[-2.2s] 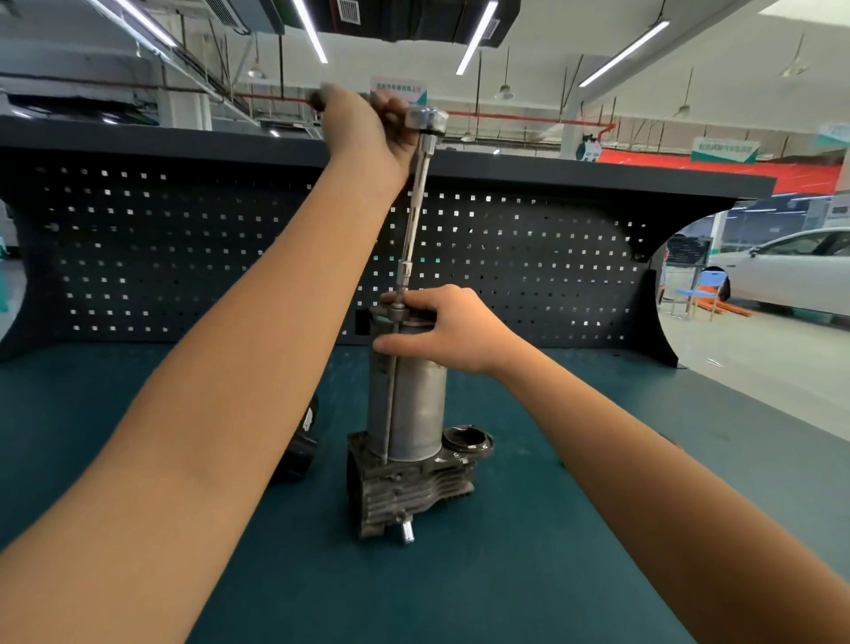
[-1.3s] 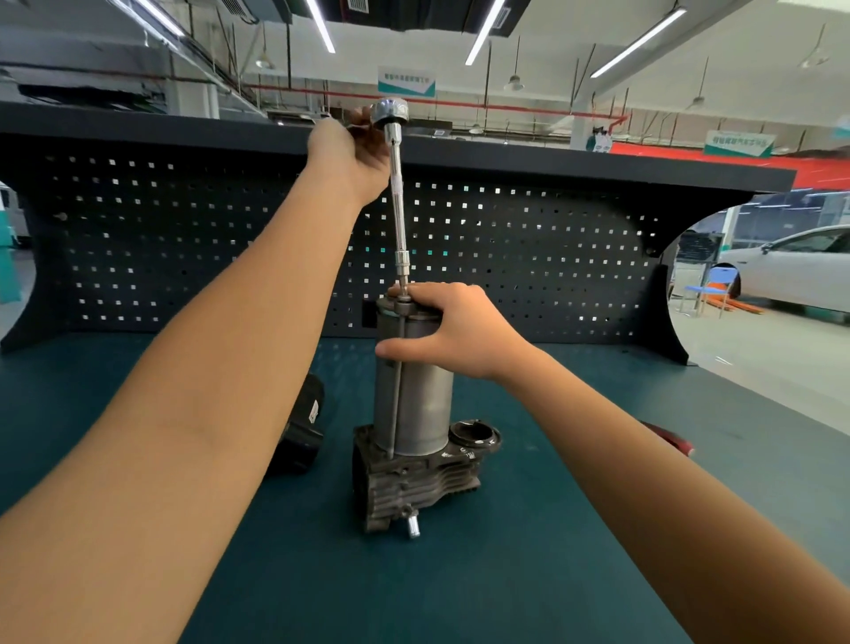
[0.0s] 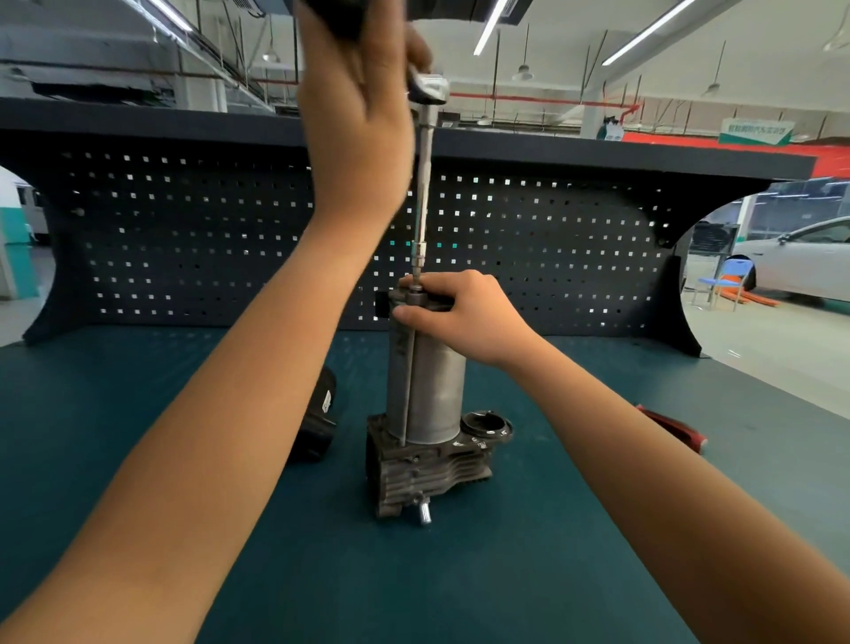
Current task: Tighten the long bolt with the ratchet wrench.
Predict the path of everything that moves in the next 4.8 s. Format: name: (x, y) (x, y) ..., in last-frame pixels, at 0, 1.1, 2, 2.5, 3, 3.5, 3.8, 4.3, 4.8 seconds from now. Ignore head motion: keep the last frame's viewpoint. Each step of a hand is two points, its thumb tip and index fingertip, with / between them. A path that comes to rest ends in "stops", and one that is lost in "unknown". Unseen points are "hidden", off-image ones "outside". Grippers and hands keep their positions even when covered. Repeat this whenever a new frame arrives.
ratchet wrench with extension bar: (428, 100) (423, 53) (449, 104) (399, 106) (378, 113) (409, 118) (475, 119) (390, 102) (409, 101)
left hand: outside/(399, 22) (475, 26)/(454, 57) (423, 13)/(431, 51) (319, 88)/(352, 90) (273, 127)/(336, 103) (392, 130)/(416, 123) (487, 109)/(509, 117) (228, 70)/(286, 52) (263, 62)/(335, 67)
right hand: (394, 306)/(395, 286) (392, 316)/(395, 285) (383, 330)/(404, 300) (383, 328)/(405, 306) (376, 326)/(397, 292) (388, 308)/(400, 293) (395, 307)/(404, 297) (388, 305)/(398, 288) (378, 318)/(397, 286)

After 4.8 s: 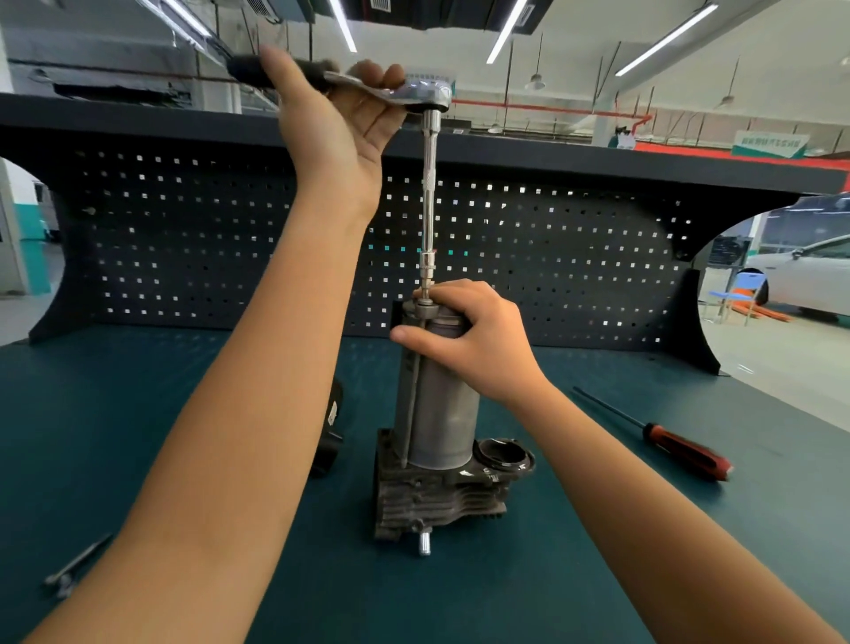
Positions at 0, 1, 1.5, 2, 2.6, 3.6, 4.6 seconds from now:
ratchet wrench with extension bar: (430, 102) (460, 100) (411, 104) (483, 104) (409, 103) (429, 94) (460, 90)
left hand: (278, 58)/(354, 65) (376, 10)/(400, 22) (254, 63)/(331, 68) outside/(424, 2) (261, 75)/(342, 72) (271, 14)/(354, 25) outside/(448, 43)
right hand: (391, 331)/(411, 297) (386, 342)/(407, 296) (397, 335)/(412, 300) (391, 344)/(414, 305) (388, 345)/(408, 304) (388, 351)/(410, 299) (387, 340)/(410, 299)

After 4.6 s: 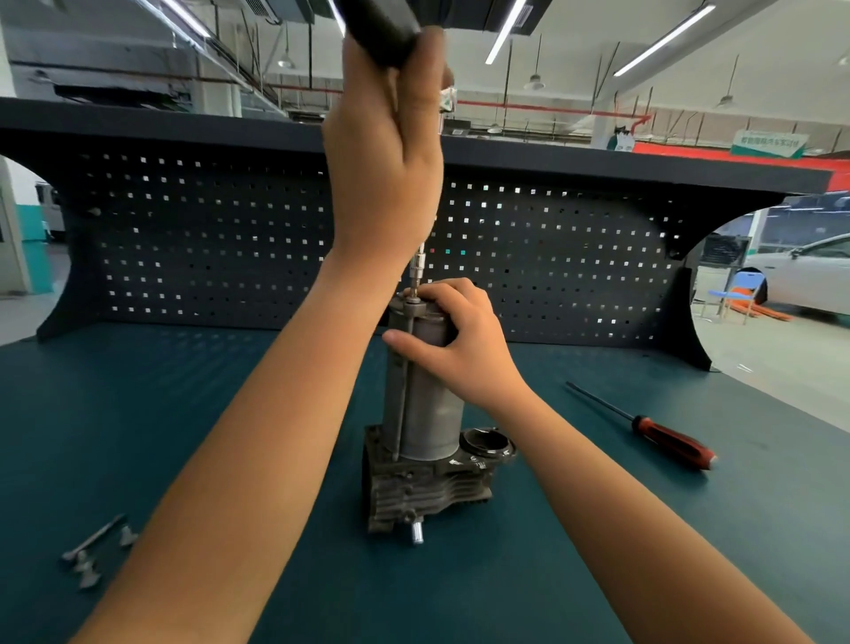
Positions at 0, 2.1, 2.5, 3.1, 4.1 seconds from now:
ratchet wrench with extension bar: (446, 102) (442, 107) (435, 111) (425, 117) (411, 103)
left hand: (419, 13)/(436, 60) (357, 94)/(403, 95) unknown
right hand: (384, 332)/(405, 294) (378, 333)/(407, 300) (367, 316)/(399, 295) (378, 307)/(408, 301) (389, 303)/(405, 307)

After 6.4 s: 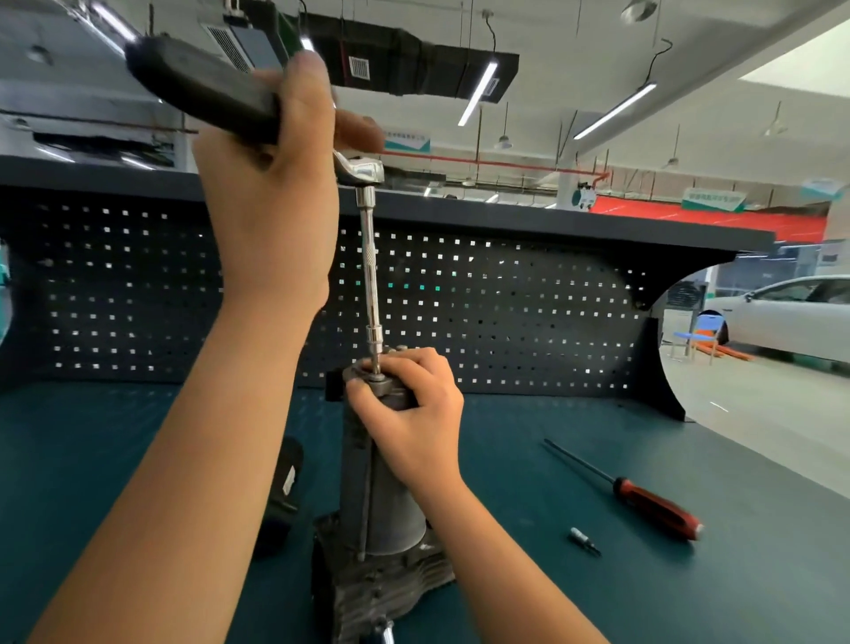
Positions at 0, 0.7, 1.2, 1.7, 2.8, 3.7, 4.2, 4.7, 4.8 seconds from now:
ratchet wrench with extension bar: hidden hidden hidden (353, 189) hidden (317, 199) (258, 341) (203, 473) (216, 502)
gray metal motor housing: (381, 511) (382, 510) (385, 511) (384, 514) (385, 512) (384, 514) (362, 482) (362, 482) (351, 483)
right hand: (352, 376)/(362, 365) (353, 373)/(360, 367) (353, 375)/(363, 365) (357, 377)/(362, 367) (352, 371)/(363, 366) (348, 376)/(355, 368) (380, 434)/(452, 314) (371, 454)/(400, 417) (375, 469)/(397, 440)

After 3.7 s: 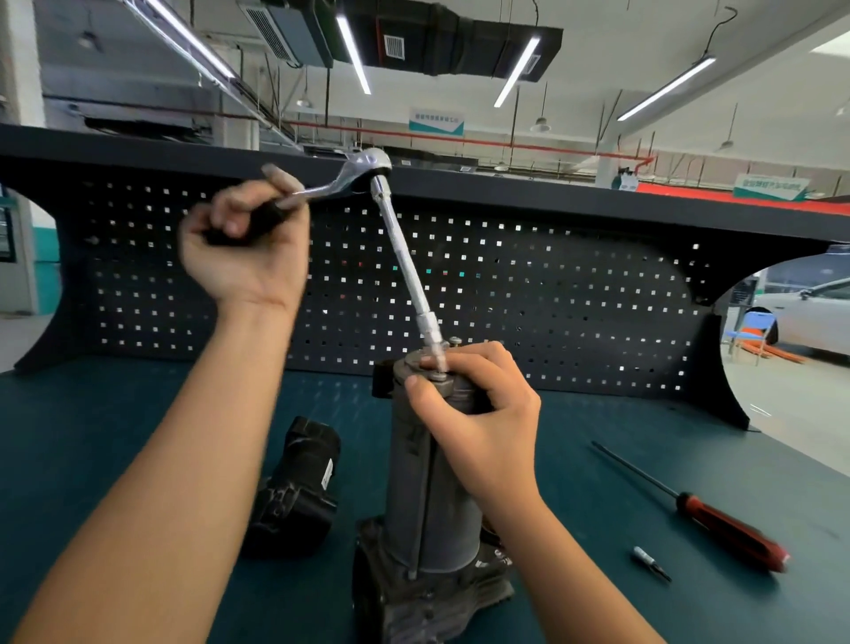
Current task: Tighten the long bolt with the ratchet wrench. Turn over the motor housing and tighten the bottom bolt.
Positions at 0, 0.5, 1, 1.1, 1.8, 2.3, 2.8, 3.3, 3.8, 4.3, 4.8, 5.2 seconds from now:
ratchet wrench with extension bar: (373, 169) (307, 323) (248, 460) (263, 492) (263, 521) (275, 543) (278, 566) (268, 571) (257, 582) (240, 581) (247, 596) (187, 643)
gray metal motor housing: (433, 523) (409, 486) (409, 486) (395, 485) (403, 487) (416, 498) (461, 581) (469, 557) (509, 545) (465, 549) stops
right hand: (405, 373)/(411, 363) (442, 442)/(528, 306) (416, 453)/(445, 414) (419, 470)/(440, 438) (414, 492)/(445, 458) (403, 527)/(464, 505) (470, 574)/(470, 462) (470, 556)/(519, 500) (518, 559)/(543, 485) (413, 597)/(483, 495) (474, 620)/(534, 526) (497, 628)/(527, 568)

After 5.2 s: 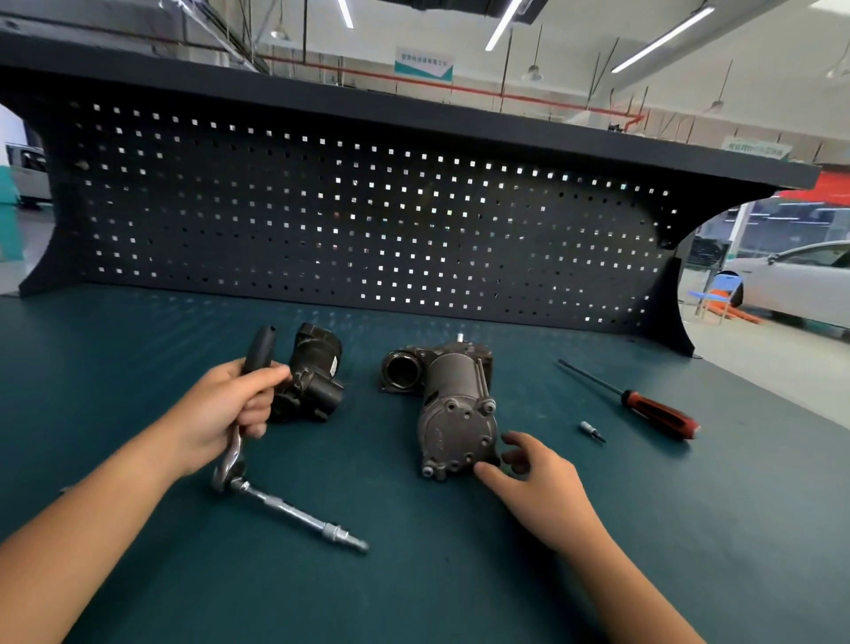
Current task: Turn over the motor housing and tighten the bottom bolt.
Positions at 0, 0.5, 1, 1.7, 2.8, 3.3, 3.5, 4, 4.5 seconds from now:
ratchet wrench with extension bar: (231, 478) (287, 505) (347, 588) (335, 601) (222, 504) stops
gray metal motor housing: (453, 402) (453, 402) (453, 402) (453, 402) (457, 400) (455, 396) (458, 392) (444, 383) (414, 378)
left hand: (283, 370)/(285, 379) (246, 352)/(234, 393) (285, 420)/(272, 489) (323, 443)/(290, 506) (360, 512)/(370, 470) (446, 459)/(427, 429) (453, 451)/(445, 421) (443, 420)/(437, 418) (395, 378)/(395, 391)
right hand: (474, 459)/(498, 427) (403, 509)/(400, 469) (390, 537)/(370, 470) (404, 526)/(377, 470) (461, 398)/(475, 389) (467, 391)/(463, 393) (477, 377)/(473, 383) (468, 358)/(464, 368) (392, 342)/(390, 347)

